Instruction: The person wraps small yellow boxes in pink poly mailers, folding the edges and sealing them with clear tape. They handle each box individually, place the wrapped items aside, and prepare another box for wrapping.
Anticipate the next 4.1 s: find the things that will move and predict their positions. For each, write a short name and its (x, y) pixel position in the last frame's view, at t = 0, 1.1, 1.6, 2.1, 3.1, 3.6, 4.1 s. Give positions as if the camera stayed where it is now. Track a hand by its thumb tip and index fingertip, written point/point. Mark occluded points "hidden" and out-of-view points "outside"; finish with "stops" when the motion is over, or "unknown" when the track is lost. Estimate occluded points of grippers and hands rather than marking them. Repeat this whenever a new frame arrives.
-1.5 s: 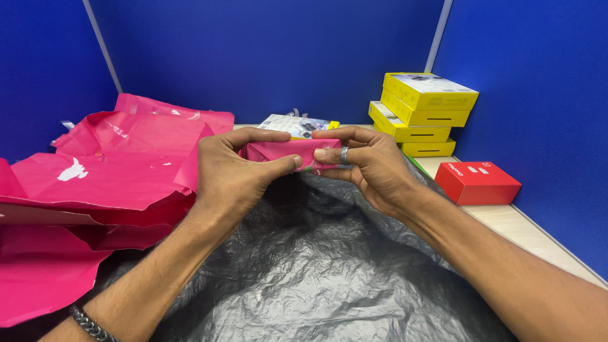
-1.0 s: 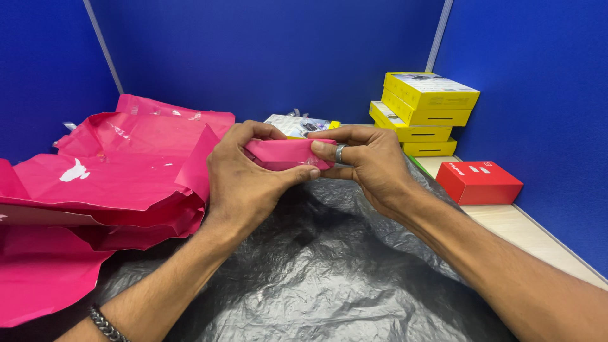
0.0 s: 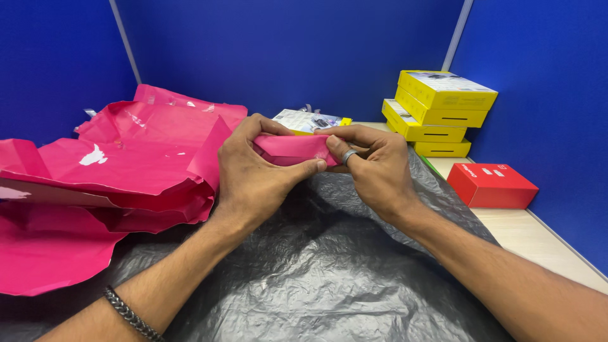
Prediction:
box wrapped in pink: (295, 149) (299, 153) (300, 156) (291, 159) (271, 130) (290, 161) (286, 156)
yellow box with tape strips: (312, 122) (312, 122) (312, 122) (304, 123) (351, 135) (343, 132) (359, 143)
left hand: (323, 160)/(289, 137) (322, 166)/(287, 144) (321, 179)/(285, 149) (313, 196)/(293, 159) (291, 144)/(263, 117) (317, 196)/(298, 158) (286, 175)/(270, 133)
right hand: (330, 139)/(318, 134) (336, 134)/(318, 137) (355, 128)/(348, 125) (329, 140)/(344, 104) (371, 134)/(370, 130) (329, 133)/(331, 126) (318, 135)/(325, 130)

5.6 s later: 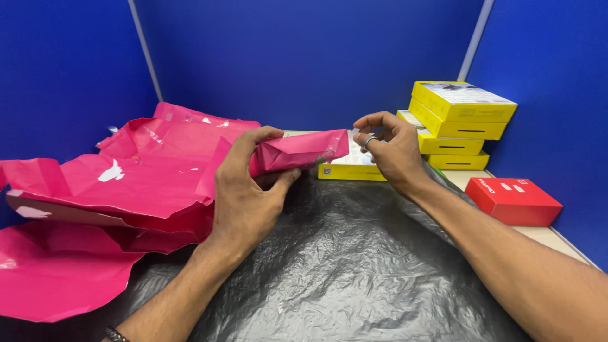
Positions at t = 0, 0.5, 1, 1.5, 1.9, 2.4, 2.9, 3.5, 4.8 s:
box wrapped in pink: (296, 152) (304, 149) (298, 154) (296, 156) (297, 155) (304, 158) (306, 163) stops
piece of clear tape: (357, 133) (342, 133) (305, 158) (300, 158) (297, 158) hidden hidden hidden hidden
left hand: (296, 170)/(279, 131) (301, 158)/(296, 131) (295, 161)/(291, 136) (297, 164)/(295, 142) (299, 165)/(296, 142) (303, 170)/(295, 150) (308, 180)/(306, 150) (308, 181)/(309, 146) (310, 177)/(295, 131)
right hand: (356, 136)/(356, 128) (357, 135)/(345, 126) (313, 159)/(310, 152) (304, 159)/(302, 151) (300, 161)/(302, 153) (305, 170)/(313, 137) (312, 160)/(315, 150) (310, 161)/(314, 148) (316, 162)/(317, 151)

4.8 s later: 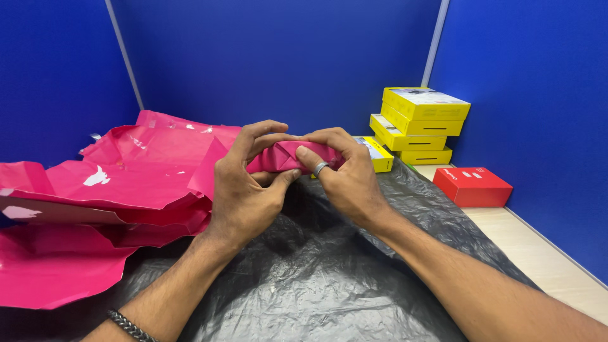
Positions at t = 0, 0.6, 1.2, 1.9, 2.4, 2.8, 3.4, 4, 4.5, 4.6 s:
box wrapped in pink: (293, 157) (298, 162) (300, 158) (293, 162) (287, 148) (313, 145) (355, 155) (345, 162) (341, 168) (337, 170)
left hand: (297, 166)/(281, 123) (297, 166)/(282, 123) (295, 166)/(278, 124) (292, 169)/(276, 126) (302, 174)/(294, 130) (310, 175)/(283, 124) (286, 144)/(299, 149) (280, 149)/(291, 156) (270, 150)/(279, 155) (275, 150)/(281, 162)
right hand: (301, 153)/(301, 144) (299, 160)/(300, 143) (297, 165)/(298, 143) (295, 166)/(295, 146) (339, 128)/(326, 127) (351, 139)/(342, 143) (389, 133)/(373, 139) (380, 140)/(364, 150) (377, 155)/(359, 165) (378, 154)/(362, 163)

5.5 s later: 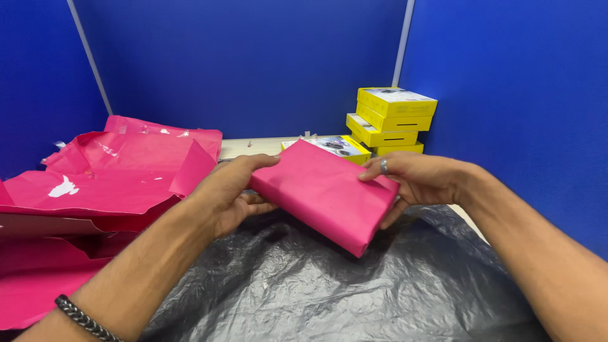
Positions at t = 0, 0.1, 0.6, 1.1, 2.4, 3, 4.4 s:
box wrapped in pink: (325, 195) (344, 199) (431, 213) (454, 215) (439, 204) stops
torn pink wrapping sheet with white patch: (105, 177) (105, 177) (105, 177) (105, 177) (105, 177) (105, 177) (44, 166)
small red box: (432, 167) (432, 167) (432, 167) (416, 148) (401, 158) stops
left hand: (272, 161)/(274, 169) (295, 167)/(294, 170) (373, 172)/(369, 172) (393, 177)/(383, 175) (380, 163)/(390, 164) (309, 173)/(302, 165) (230, 208)/(223, 188)
right hand: (360, 171)/(350, 182) (384, 171)/(369, 185) (408, 168)/(422, 191) (420, 155)/(426, 171) (397, 160)/(398, 153) (319, 184)/(306, 168) (166, 164)/(155, 158)

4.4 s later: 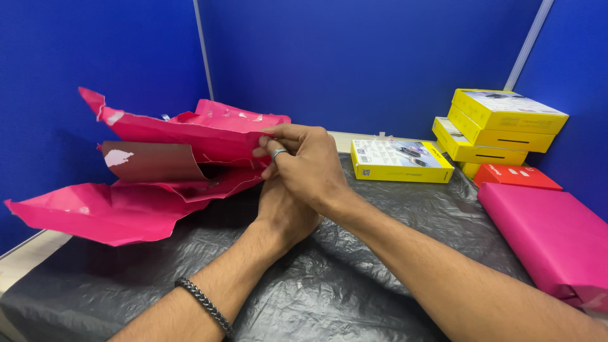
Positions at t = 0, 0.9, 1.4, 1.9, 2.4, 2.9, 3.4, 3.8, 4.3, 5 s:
torn pink wrapping sheet with white patch: (185, 131) (228, 98) (224, 107) (202, 120) (230, 113) (291, 105) (249, 147) (287, 149) (346, 161) (401, 245)
creased pink wrapping sheet: (214, 181) (177, 171) (199, 142) (202, 170) (205, 170) (198, 141) (223, 195) (196, 187) (201, 150) (208, 150)
left hand: (313, 196)/(309, 175) (317, 199)/(294, 159) (314, 203)/(311, 179) (317, 207)/(308, 190) (294, 199)/(299, 188) (289, 188)/(306, 162) (232, 153)/(244, 146) (235, 147)/(239, 138) (220, 124)/(238, 141) (300, 153)/(297, 149)
right hand: (271, 145)/(261, 137) (287, 128)/(281, 131) (279, 151)/(275, 143) (283, 147)/(277, 143) (327, 138)/(324, 138) (424, 159)/(411, 159) (372, 172)/(360, 174) (442, 154)/(428, 148) (514, 145)/(510, 146) (516, 153)/(500, 152)

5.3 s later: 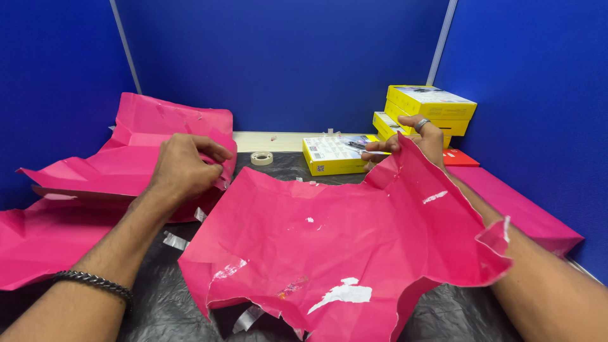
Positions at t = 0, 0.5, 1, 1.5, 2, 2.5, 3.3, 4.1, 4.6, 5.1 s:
yellow box with tape strips: (344, 154) (344, 154) (344, 154) (344, 154) (344, 154) (343, 161) (330, 154) (321, 151) stops
yellow box: (431, 101) (431, 101) (431, 101) (431, 101) (431, 101) (431, 101) (431, 101) (439, 105) (429, 99) (368, 145)
torn pink wrapping sheet with white patch: (337, 242) (314, 245) (311, 234) (306, 239) (307, 243) (307, 242) (312, 240) (317, 230) (321, 223) (330, 227)
left hand: (213, 167)/(225, 156) (192, 180)/(206, 164) (195, 146)/(211, 158) (227, 169)/(223, 160) (212, 165)/(216, 170) (219, 159)/(212, 166) (217, 169)/(216, 178) (214, 164)/(212, 173) (214, 168)/(217, 176) (225, 172)/(224, 176)
right hand: (405, 119)/(394, 132) (378, 187)/(373, 166) (379, 193)/(373, 170) (375, 187)/(376, 178) (389, 173)/(374, 157) (383, 178)/(370, 155) (372, 173)/(352, 162) (415, 142)/(424, 96) (423, 122)/(437, 95) (361, 169)/(377, 134)

